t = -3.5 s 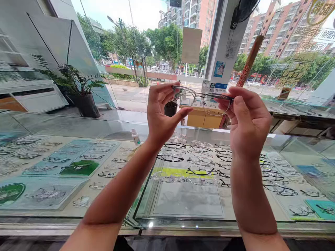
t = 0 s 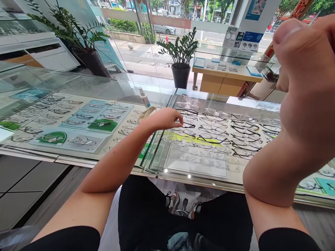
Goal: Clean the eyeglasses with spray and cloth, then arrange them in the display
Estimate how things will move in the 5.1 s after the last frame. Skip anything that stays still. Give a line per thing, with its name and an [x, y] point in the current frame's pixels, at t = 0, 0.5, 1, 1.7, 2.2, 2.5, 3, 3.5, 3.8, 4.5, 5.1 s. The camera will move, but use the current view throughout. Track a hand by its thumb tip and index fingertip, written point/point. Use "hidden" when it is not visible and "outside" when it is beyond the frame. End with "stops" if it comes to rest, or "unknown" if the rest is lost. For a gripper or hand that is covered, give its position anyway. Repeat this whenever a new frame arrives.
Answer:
black-frame eyeglasses: [187, 112] [186, 113] [212, 88] [232, 34] [225, 36] [231, 32] outside [216, 17] [214, 36] [222, 30] [246, 20]
left hand: [181, 126]/[181, 126] [180, 121]/[181, 122] [194, 96]/[187, 97] [230, 80]/[206, 84] [223, 65]/[207, 74] [223, 64]/[208, 73] [187, 10]/[176, 36] [211, 51]/[200, 56] [210, 62]/[203, 64] [218, 65]/[199, 74] [142, 74]/[118, 47]

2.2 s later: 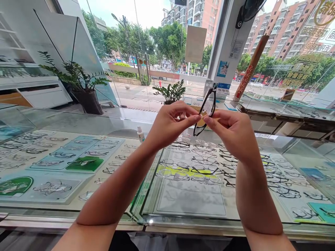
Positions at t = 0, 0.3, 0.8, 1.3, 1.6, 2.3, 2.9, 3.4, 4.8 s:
black-frame eyeglasses: [205, 112] [207, 111] [180, 91] [199, 103] [199, 107] [202, 110] [212, 104] [213, 106] [207, 136]
small spray bottle: [141, 135] [141, 135] [141, 135] [141, 135] [141, 135] [141, 135] [141, 135] [141, 135] [172, 137]
left hand: [207, 117]/[197, 121] [206, 118]/[198, 120] [184, 94]/[176, 100] [198, 109]/[191, 110] [198, 113]/[193, 113] [204, 117]/[192, 120] [146, 117]/[131, 101] [146, 131]/[139, 123] [166, 117]/[172, 141]
right hand: [199, 119]/[203, 126] [201, 118]/[204, 127] [213, 109]/[217, 125] [202, 124]/[194, 112] [208, 118]/[207, 101] [194, 123]/[192, 115] [204, 118]/[200, 109] [206, 119]/[201, 110] [203, 136]/[200, 133]

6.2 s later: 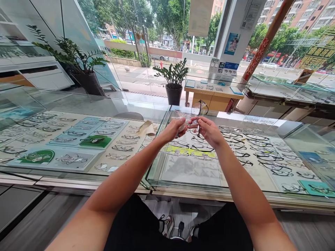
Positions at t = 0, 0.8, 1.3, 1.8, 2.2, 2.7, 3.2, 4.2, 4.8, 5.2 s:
black-frame eyeglasses: [200, 119] [201, 118] [202, 118] [202, 118] [202, 118] [202, 118] [201, 118] [206, 115] [205, 115] [202, 116]
small spray bottle: [182, 126] [130, 107] [123, 113] [125, 116] stops
beige cleaning cloth: [146, 128] [146, 128] [146, 128] [146, 128] [146, 128] [150, 129] [148, 134] [179, 124] [183, 127] [180, 126]
left hand: [187, 116]/[183, 133] [136, 110]/[133, 106] [130, 116]/[126, 113] [131, 113]/[118, 110] [156, 118]/[149, 114] [153, 120]/[150, 122] [155, 125]/[150, 126] [181, 115]/[176, 117] [187, 121]/[182, 120] [185, 117]/[180, 119]
right hand: [197, 120]/[191, 121] [201, 118]/[195, 118] [201, 118]/[195, 119] [201, 118]/[195, 119] [201, 119]/[195, 119] [200, 119]/[195, 120] [200, 119]/[194, 120] [206, 115]/[200, 115] [206, 116]/[198, 116] [202, 118]/[195, 119]

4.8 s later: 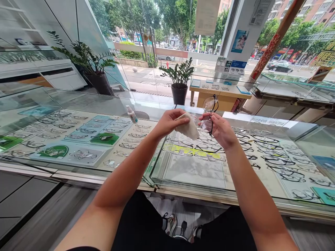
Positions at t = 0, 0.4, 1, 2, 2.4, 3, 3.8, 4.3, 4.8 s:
black-frame eyeglasses: [210, 114] [207, 116] [200, 121] [215, 112] [218, 113] [198, 122] [196, 124] stops
beige cleaning cloth: [188, 127] [184, 126] [182, 122] [198, 127] [197, 126] [187, 120] [194, 116] [193, 116] [192, 119]
left hand: [192, 120]/[186, 120] [190, 116]/[185, 118] [187, 112]/[182, 114] [193, 118]/[186, 121] [193, 118]/[188, 123] [189, 111]/[179, 116] [190, 113]/[187, 122] [193, 117]/[191, 118] [194, 122]/[191, 124]
right hand: [211, 115]/[204, 116] [207, 118]/[200, 119] [199, 121]/[193, 123] [218, 111]/[209, 111] [221, 109]/[212, 111] [196, 123]/[191, 125] [190, 124]/[187, 129] [193, 125]/[188, 130] [194, 127]/[189, 131]

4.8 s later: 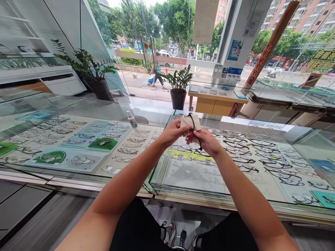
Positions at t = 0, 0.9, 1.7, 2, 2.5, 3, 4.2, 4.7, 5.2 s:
left hand: [193, 127]/[190, 129] [194, 129]/[190, 131] [194, 124]/[190, 130] [189, 118]/[190, 131] [194, 132]/[191, 129] [196, 130]/[189, 129] [195, 131]/[190, 125] [196, 127]/[190, 127] [190, 125]/[191, 128]
right hand: [193, 131]/[189, 136] [194, 131]/[190, 136] [191, 132]/[187, 137] [192, 132]/[187, 138] [195, 129]/[191, 137] [195, 128]/[200, 139] [194, 132]/[192, 137] [192, 134]/[191, 140] [197, 132]/[197, 138]

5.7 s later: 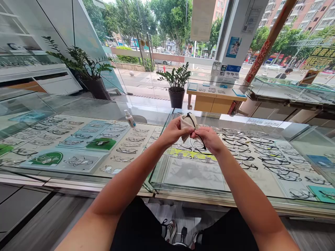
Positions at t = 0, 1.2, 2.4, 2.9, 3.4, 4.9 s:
black-frame eyeglasses: [195, 130] [192, 130] [201, 121] stops
beige cleaning cloth: [188, 125] [185, 125] [194, 134] stops
left hand: [196, 130]/[190, 126] [191, 120]/[187, 125] [196, 127]/[198, 135] [200, 137]/[195, 139] [201, 137]/[197, 138] [203, 138]/[195, 137]
right hand: [193, 132]/[193, 137] [190, 132]/[190, 138] [201, 122]/[196, 125] [201, 122]/[198, 126] [202, 121]/[199, 125] [199, 124]/[199, 128]

